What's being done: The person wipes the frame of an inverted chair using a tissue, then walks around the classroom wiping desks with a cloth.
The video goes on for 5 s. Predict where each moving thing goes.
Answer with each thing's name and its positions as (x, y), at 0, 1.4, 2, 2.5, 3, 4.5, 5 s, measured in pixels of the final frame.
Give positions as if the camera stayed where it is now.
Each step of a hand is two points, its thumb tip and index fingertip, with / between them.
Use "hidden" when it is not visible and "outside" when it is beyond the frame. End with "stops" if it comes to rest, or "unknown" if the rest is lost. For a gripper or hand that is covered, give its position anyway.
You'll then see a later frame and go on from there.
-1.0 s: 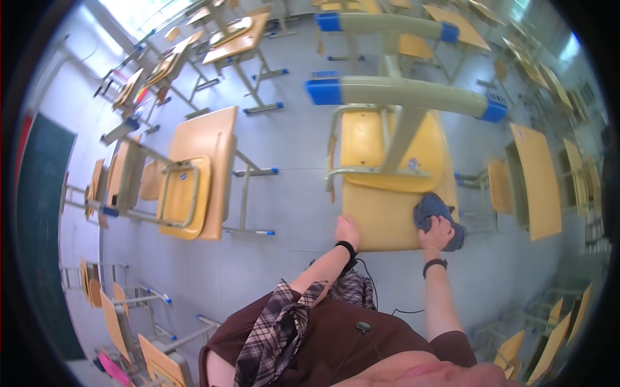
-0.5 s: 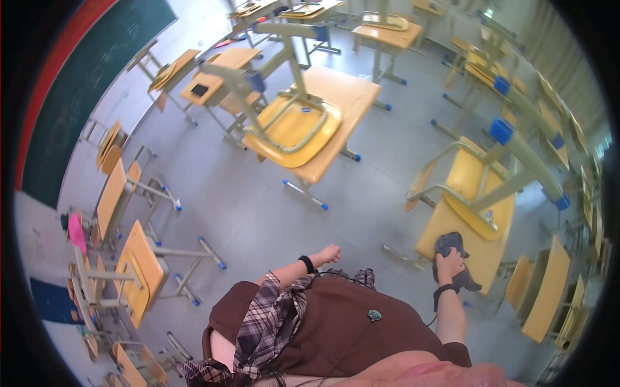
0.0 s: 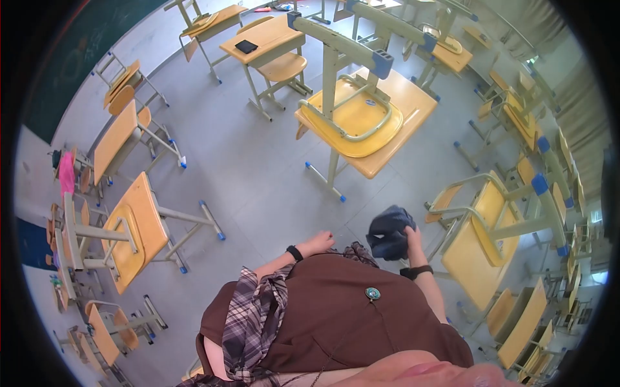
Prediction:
dark blue-gray cloth: (390, 233) (371, 147) (325, 190) (250, 217) (148, 188) (134, 187) (135, 186)
left hand: (333, 241)/(331, 238) (353, 177)/(347, 162) (289, 265)/(284, 267) (249, 268)/(245, 268) (186, 250)/(182, 251) (169, 232)/(155, 237) (168, 238)/(159, 240)
right hand: (405, 228)/(405, 225) (369, 160)/(366, 150) (329, 193)/(325, 179) (248, 211)/(244, 202) (149, 184)/(146, 177) (138, 189)/(134, 186) (139, 191)/(135, 187)

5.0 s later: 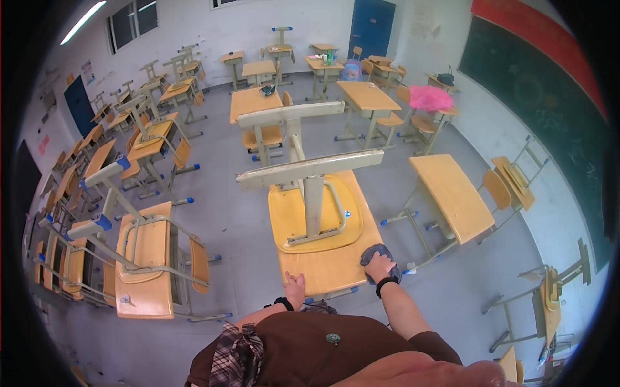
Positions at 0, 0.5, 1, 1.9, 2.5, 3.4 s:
dark blue-gray cloth: (378, 259) (367, 263) (367, 264) (332, 282) (254, 308) (245, 217)
left hand: (297, 288)/(301, 275) (296, 289)/(301, 274) (297, 287)/(299, 273) (238, 345)/(237, 342) (204, 328)/(202, 324) (231, 233)/(232, 235)
right hand: (368, 266)/(377, 257) (356, 271)/(360, 264) (354, 271)/(359, 263) (320, 285)/(329, 272) (253, 299)/(258, 288) (247, 221)/(256, 214)

